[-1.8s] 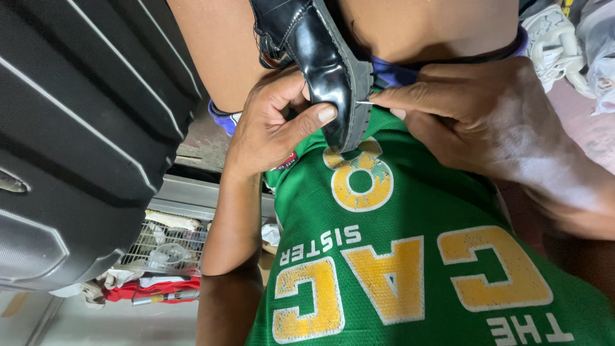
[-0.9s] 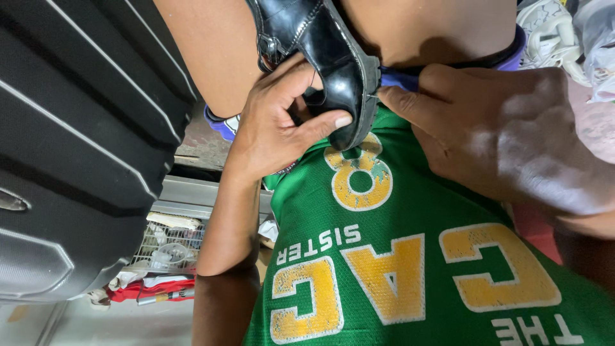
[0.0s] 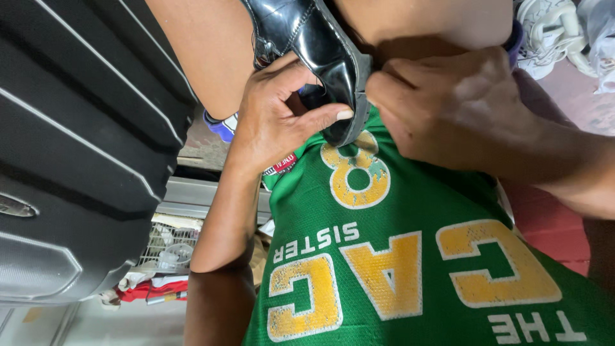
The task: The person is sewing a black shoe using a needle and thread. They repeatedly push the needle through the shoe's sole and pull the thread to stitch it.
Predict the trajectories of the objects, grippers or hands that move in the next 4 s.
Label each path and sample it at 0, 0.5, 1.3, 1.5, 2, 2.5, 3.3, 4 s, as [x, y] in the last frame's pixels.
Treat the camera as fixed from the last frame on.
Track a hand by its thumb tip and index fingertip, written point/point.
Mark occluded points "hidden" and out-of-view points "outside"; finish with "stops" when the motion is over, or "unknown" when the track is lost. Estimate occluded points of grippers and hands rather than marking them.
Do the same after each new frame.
black leather shoe: [315, 42] [309, 44] [309, 44] [309, 44] [310, 48] [317, 44] [308, 40] [304, 31]
wooden-handled stitching awl: [369, 92] [415, 89] [415, 89] [401, 87] [389, 98] [376, 92] [405, 78] [433, 66]
left hand: [347, 114]/[334, 81] [199, 108]/[217, 118] [249, 110]/[248, 111] [263, 77]/[271, 66] [314, 93]/[324, 95] [323, 95]/[314, 105] [308, 87]/[296, 76] [315, 95]/[312, 85]
right hand: [386, 93]/[398, 102] [408, 92]/[417, 62] [394, 123]/[393, 65] [382, 96]/[382, 74] [379, 103]/[383, 93] [384, 96]/[411, 88] [430, 84]/[501, 64] [395, 60]/[392, 52]

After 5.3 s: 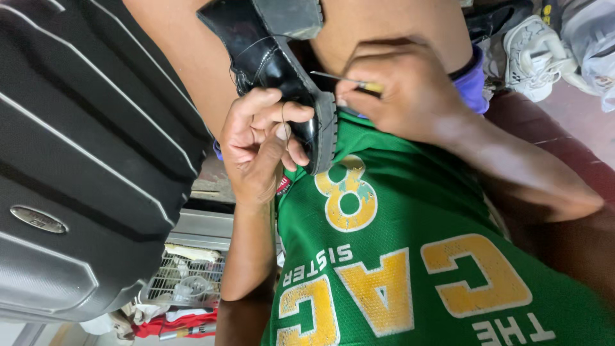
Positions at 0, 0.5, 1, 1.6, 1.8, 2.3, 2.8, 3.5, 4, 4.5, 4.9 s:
black leather shoe: [281, 69] [283, 71] [282, 73] [275, 66] [287, 78] [290, 79] [292, 82] [277, 87] [295, 81] [296, 86] [299, 84]
wooden-handled stitching awl: [363, 85] [388, 115] [430, 37] [430, 82] [430, 99] [418, 80] [409, 72] [366, 108] [384, 107] [381, 109] [385, 105]
black thread: [283, 120] [342, 126] [363, 106] [369, 97] [372, 94] [369, 88] [362, 78] [228, 89] [367, 102] [358, 105] [364, 99]
left hand: [283, 125]/[272, 93] [352, 151]/[341, 84] [369, 157]/[335, 61] [321, 134]/[310, 94] [267, 118]/[272, 107] [304, 118]/[293, 117] [295, 129]/[296, 110] [276, 120]/[273, 108] [294, 127]/[261, 142] [210, 122]/[198, 133] [257, 120]/[252, 117]
right hand: [335, 97]/[338, 87] [355, 136]/[358, 126] [401, 31]/[405, 37] [377, 113]/[359, 96] [436, 81]/[412, 74] [404, 73]/[407, 67] [395, 72]/[398, 66] [357, 109]/[359, 86] [345, 150]/[351, 89] [339, 148]/[348, 92] [346, 142]/[354, 84]

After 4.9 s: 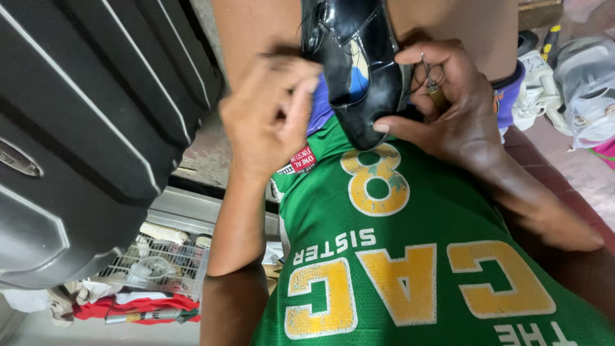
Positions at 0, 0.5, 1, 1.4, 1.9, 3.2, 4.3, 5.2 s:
wooden-handled stitching awl: [433, 90] [433, 82] [436, 78] [426, 81] [429, 79] [428, 77] [430, 56] [477, 71]
black thread: [425, 75] [412, 75] [389, 65] [414, 71] [283, 65] [287, 55] [276, 26] [289, 26]
left hand: [313, 71]/[313, 63] [325, 70]/[290, 56] [363, 70]/[347, 56] [355, 58]/[346, 61] [243, 75]/[244, 83] [283, 109]/[245, 127] [358, 80]/[328, 84] [351, 82]/[349, 71]
right hand: [380, 122]/[410, 62] [382, 121]/[408, 60] [381, 116]/[410, 52] [377, 119]/[400, 60] [376, 114]/[399, 53] [382, 113]/[402, 53] [428, 76]/[425, 21] [469, 54]/[461, 75]

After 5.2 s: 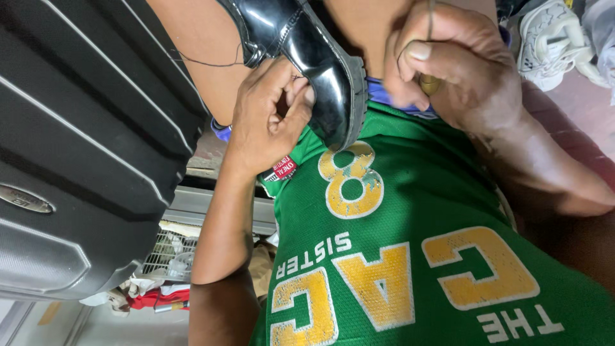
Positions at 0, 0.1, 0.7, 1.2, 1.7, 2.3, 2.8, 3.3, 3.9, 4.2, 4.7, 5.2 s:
black leather shoe: [309, 48] [309, 50] [306, 47] [310, 46] [295, 47] [296, 48] [299, 46] [303, 48] [299, 48] [302, 49] [313, 56] [313, 56]
wooden-handled stitching awl: [429, 67] [418, 49] [395, 65] [388, 52] [382, 75] [376, 98] [369, 98] [363, 95] [354, 90] [371, 87] [401, 81] [411, 74]
black thread: [213, 64] [213, 66] [220, 65] [218, 77] [211, 66] [211, 66] [211, 66] [211, 66] [211, 66] [211, 66] [224, 101] [206, 97]
left hand: [307, 94]/[301, 85] [312, 95]/[304, 84] [323, 101]/[317, 97] [327, 106]/[310, 106] [324, 108]/[308, 104] [323, 109]/[318, 101] [332, 112]/[316, 101] [338, 117]/[311, 97] [337, 110]/[311, 95] [335, 105]/[308, 92] [192, 112]/[206, 122] [273, 114]/[266, 113]
right hand: [416, 51]/[412, 75] [394, 69]/[395, 78] [377, 82]/[390, 96] [372, 65]/[384, 84] [403, 83]/[382, 66] [394, 103]/[366, 91] [401, 111]/[369, 87] [395, 104]/[371, 86] [368, 91]/[379, 96] [352, 92]/[365, 88] [373, 90]/[378, 81] [382, 82]/[381, 73]

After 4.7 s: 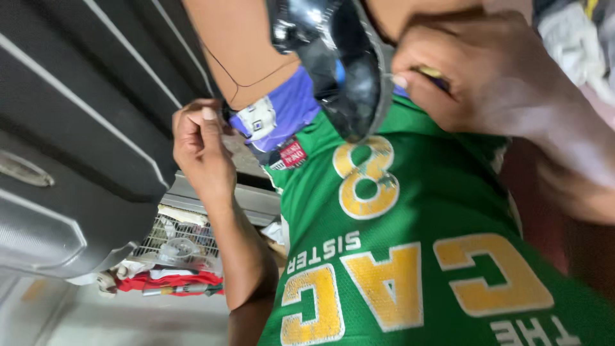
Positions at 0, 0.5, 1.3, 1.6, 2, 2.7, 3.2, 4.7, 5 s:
black leather shoe: [336, 46] [336, 46] [336, 46] [336, 46] [331, 35] [330, 36] [337, 36] [326, 19] [327, 19]
wooden-handled stitching awl: [427, 72] [438, 65] [440, 71] [423, 76] [393, 80] [384, 79] [387, 76] [456, 51] [409, 37]
black thread: [240, 85] [227, 76] [240, 51] [234, 68] [238, 57] [235, 56] [237, 52] [259, 50] [250, 44]
left hand: [205, 95]/[218, 106] [290, 100]/[283, 99] [273, 119]/[268, 115] [300, 67]/[316, 66] [336, 80]/[356, 63] [337, 82]/[355, 64] [340, 84]/[337, 85] [359, 76]/[353, 71] [337, 84]/[331, 58]
right hand: [396, 80]/[402, 71] [406, 72]/[406, 62] [409, 76]/[406, 70] [404, 78]/[404, 71] [394, 88]/[399, 72] [398, 83]/[412, 90] [419, 84]/[429, 91] [411, 56]/[414, 44] [392, 46]/[385, 35]

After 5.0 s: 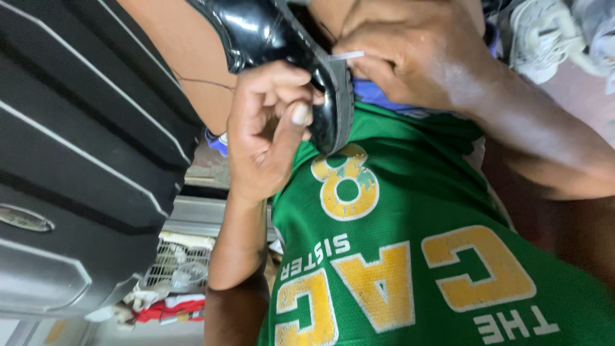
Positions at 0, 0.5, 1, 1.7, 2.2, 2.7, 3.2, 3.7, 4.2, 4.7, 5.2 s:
black leather shoe: [283, 48] [288, 56] [288, 47] [276, 59] [273, 56] [285, 48] [285, 48] [286, 51] [287, 48] [299, 60] [299, 60]
wooden-handled stitching awl: [365, 55] [409, 79] [428, 27] [369, 110] [412, 85] [432, 71] [390, 78] [387, 79] [383, 81] [380, 82] [376, 79]
black thread: [209, 83] [225, 87] [227, 84] [227, 98] [214, 90] [214, 85] [226, 79] [225, 83] [219, 80] [209, 85] [237, 112]
left hand: [304, 104]/[294, 81] [363, 121]/[353, 37] [375, 129]/[332, 19] [371, 129]/[327, 11] [347, 106]/[307, 37] [314, 97]/[307, 64] [374, 112]/[345, 12] [390, 120]/[336, 6] [334, 105]/[330, 70] [304, 93]/[284, 109] [184, 109]/[182, 131]
right hand: [352, 64]/[342, 56] [373, 110]/[376, 96] [408, 18]/[413, 28] [383, 107]/[365, 73] [377, 108]/[382, 88] [406, 95]/[410, 80] [356, 93]/[371, 78] [412, 52]/[411, 38] [411, 83]/[391, 61] [341, 124]/[348, 52] [335, 120]/[340, 42]

